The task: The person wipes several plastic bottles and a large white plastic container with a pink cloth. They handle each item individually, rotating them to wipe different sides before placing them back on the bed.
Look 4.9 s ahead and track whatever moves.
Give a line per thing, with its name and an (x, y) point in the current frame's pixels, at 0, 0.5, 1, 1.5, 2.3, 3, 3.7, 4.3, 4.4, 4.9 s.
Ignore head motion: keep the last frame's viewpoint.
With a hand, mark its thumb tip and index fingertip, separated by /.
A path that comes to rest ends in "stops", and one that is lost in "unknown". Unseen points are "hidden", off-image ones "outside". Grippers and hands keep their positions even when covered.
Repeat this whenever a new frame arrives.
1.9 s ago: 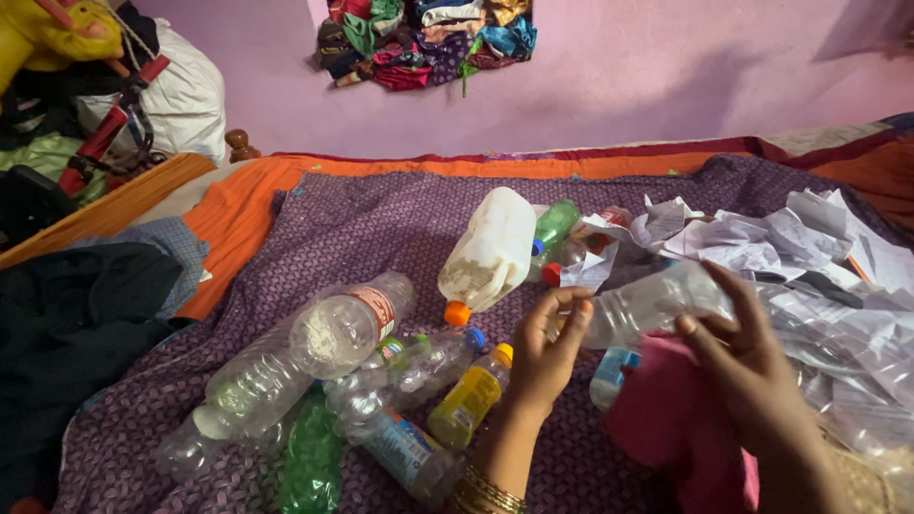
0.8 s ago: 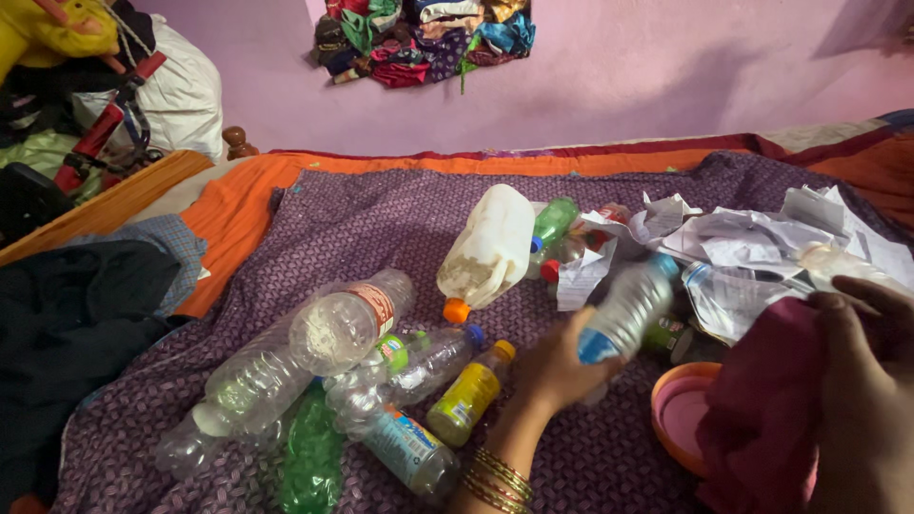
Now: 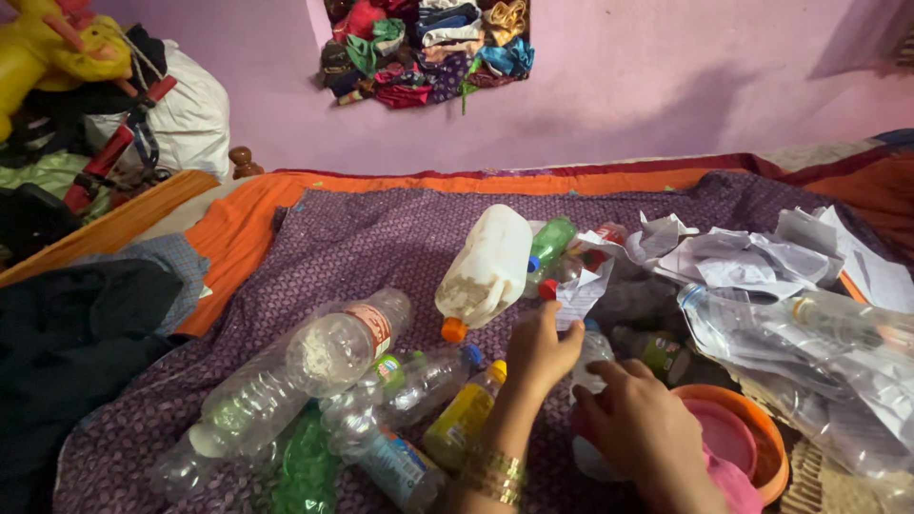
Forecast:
Maaza bottle with red cap: (577, 263) (577, 263) (576, 268) (569, 273) (564, 374) (577, 409) (616, 322) (551, 291) (554, 293) (623, 334)
pink cloth: (707, 471) (633, 449) (637, 452) (631, 449) (667, 414) (618, 403) (620, 436) (582, 431) (582, 428) (646, 393)
left hand: (580, 323)/(563, 308) (550, 281)/(511, 272) (558, 286)/(531, 287) (563, 282)/(535, 261) (481, 266)/(481, 251) (600, 298)/(596, 284) (626, 311)/(624, 273) (526, 268)/(550, 258) (525, 274)/(548, 265) (616, 304)/(632, 289)
right hand: (583, 395)/(594, 366) (596, 387)/(605, 372) (602, 384)/(614, 368) (601, 385)/(611, 366) (718, 323)/(693, 316) (638, 349)/(622, 314) (594, 361)/(674, 297) (570, 400)/(557, 334) (566, 405)/(548, 344) (650, 378)/(662, 303)

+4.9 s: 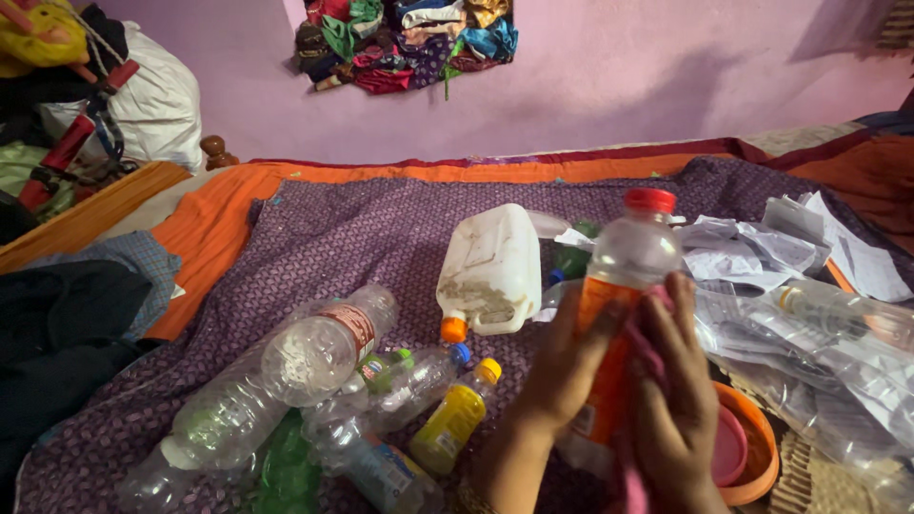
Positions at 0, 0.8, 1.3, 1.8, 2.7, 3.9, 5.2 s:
Maaza bottle with red cap: (617, 331) (577, 318) (571, 294) (524, 306) (532, 309) (604, 333) (599, 350)
pink cloth: (640, 393) (624, 396) (599, 414) (554, 478) (555, 483) (623, 452) (669, 458)
left hand: (611, 302)/(625, 283) (566, 287)/(582, 263) (565, 303)/(562, 276) (499, 316)/(532, 297) (505, 312)/(539, 303) (561, 337)/(577, 308) (543, 310)/(609, 306)
right hand: (644, 376)/(658, 300) (633, 355)/(645, 292) (568, 377)/(626, 293) (544, 393)/(540, 319) (550, 385)/(556, 317) (603, 354)/(669, 283) (643, 354)/(661, 274)

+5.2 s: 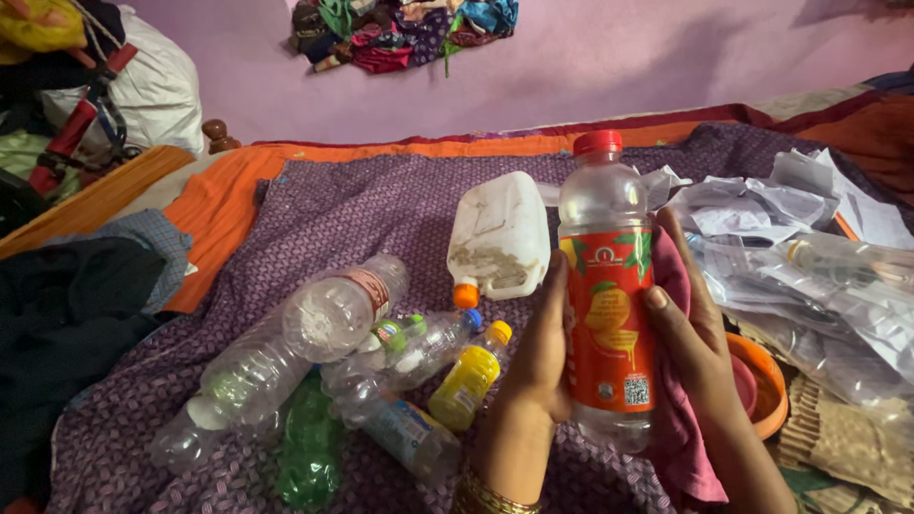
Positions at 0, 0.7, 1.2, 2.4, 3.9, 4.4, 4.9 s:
Maaza bottle with red cap: (608, 297) (580, 288) (586, 304) (612, 333) (548, 288) (553, 306) (527, 289)
pink cloth: (677, 393) (633, 389) (639, 391) (667, 374) (569, 361) (594, 381) (574, 367)
left hand: (554, 260)/(618, 257) (574, 269)/(568, 259) (586, 280)/(591, 254) (596, 289)/(629, 291) (516, 258)/(539, 245) (533, 267)/(565, 259) (513, 267)/(535, 255)
right hand: (651, 296)/(669, 222) (601, 312)/(645, 229) (624, 313)/(654, 233) (698, 282)/(684, 236) (525, 359)/(589, 257) (584, 322)/(602, 247) (544, 354)/(570, 265)

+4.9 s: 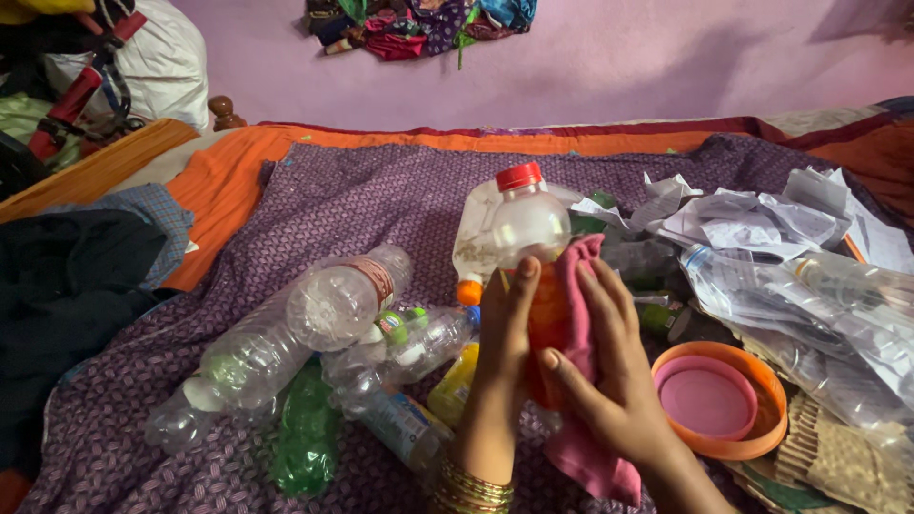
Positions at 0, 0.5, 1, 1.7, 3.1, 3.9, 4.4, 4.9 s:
Maaza bottle with red cap: (540, 288) (519, 297) (553, 258) (538, 279) (504, 274) (496, 279) (517, 288) (499, 275)
pink cloth: (584, 371) (591, 378) (585, 372) (605, 378) (590, 420) (580, 440) (603, 450) (615, 439)
left hand: (527, 265)/(547, 254) (474, 259)/(522, 245) (567, 273)/(586, 241) (497, 253)/(561, 248) (465, 272)/(518, 252) (449, 268)/(499, 252) (472, 270)/(531, 255) (455, 260)/(512, 239)
right hand: (553, 356)/(586, 267) (543, 391)/(576, 267) (572, 329)/(608, 259) (639, 318)/(602, 282) (589, 344)/(610, 331) (542, 368)/(554, 359) (553, 381)/(564, 368) (567, 357)/(579, 349)

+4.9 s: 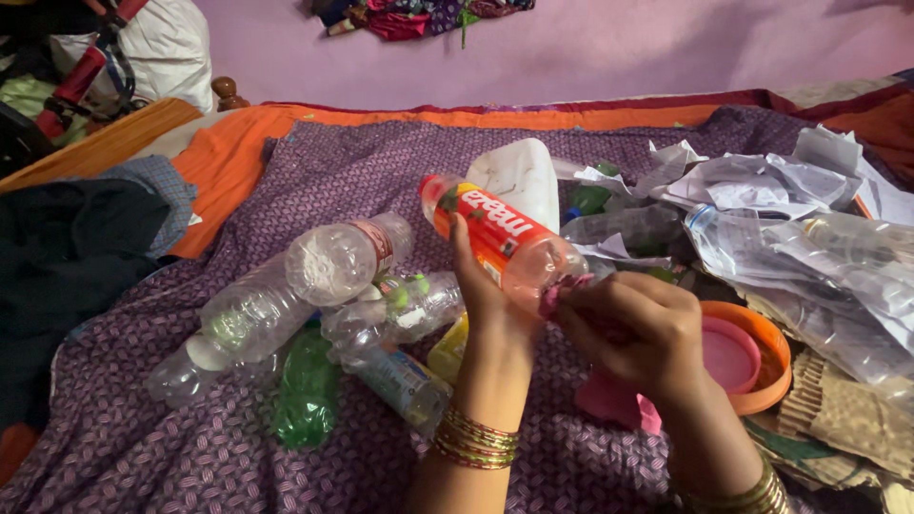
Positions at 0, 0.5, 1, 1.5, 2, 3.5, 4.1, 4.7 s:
Maaza bottle with red cap: (496, 237) (487, 242) (484, 244) (563, 255) (550, 254) (650, 341) (653, 282) (629, 267)
pink cloth: (607, 385) (600, 389) (607, 400) (665, 355) (646, 359) (782, 340) (717, 310) (692, 309)
left hand: (451, 219)/(510, 202) (438, 229)/(494, 210) (435, 226)/(492, 208) (503, 229)/(585, 225) (498, 237)/(576, 235) (648, 373)/(652, 313) (647, 335)/(613, 248) (646, 296)/(659, 270)
right hand: (560, 308)/(572, 298) (555, 303)/(564, 294) (545, 320)/(552, 306) (657, 306)/(671, 289) (662, 304)/(679, 291) (841, 243)/(796, 233) (756, 230)/(770, 203) (690, 249)/(743, 192)

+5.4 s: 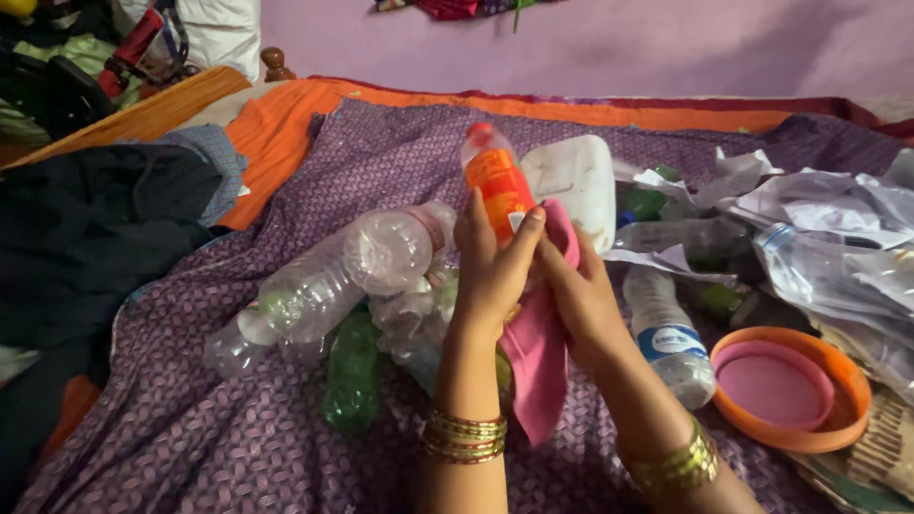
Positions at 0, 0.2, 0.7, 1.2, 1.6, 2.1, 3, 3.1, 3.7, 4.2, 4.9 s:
Maaza bottle with red cap: (498, 188) (482, 211) (461, 228) (468, 238) (474, 246) stops
pink cloth: (543, 328) (529, 339) (533, 342) (535, 348) (573, 360) (614, 372) (681, 290) (682, 291) (665, 325) (681, 333) (647, 305)
white plastic jug with orange cap: (571, 188) (571, 188) (571, 188) (571, 188) (571, 188) (571, 188) (574, 196) (586, 198) (618, 216) (634, 166) (576, 162)
left hand: (540, 215)/(481, 183) (536, 235)/(492, 204) (514, 230)/(491, 212) (518, 231)/(487, 210) (577, 241)/(551, 208) (599, 268)/(590, 249) (587, 212)/(565, 202) (583, 203)/(560, 192) (498, 173)/(515, 166) (573, 175)/(528, 144) (568, 186)/(498, 158)
right hand: (544, 241)/(546, 210) (541, 241)/(524, 229) (533, 253)/(517, 235) (518, 272)/(513, 239) (559, 266)/(545, 246) (597, 283)/(610, 276) (717, 218)/(706, 210) (720, 216)/(710, 210) (712, 227)/(688, 199) (717, 205)/(677, 222) (716, 203)/(681, 197)

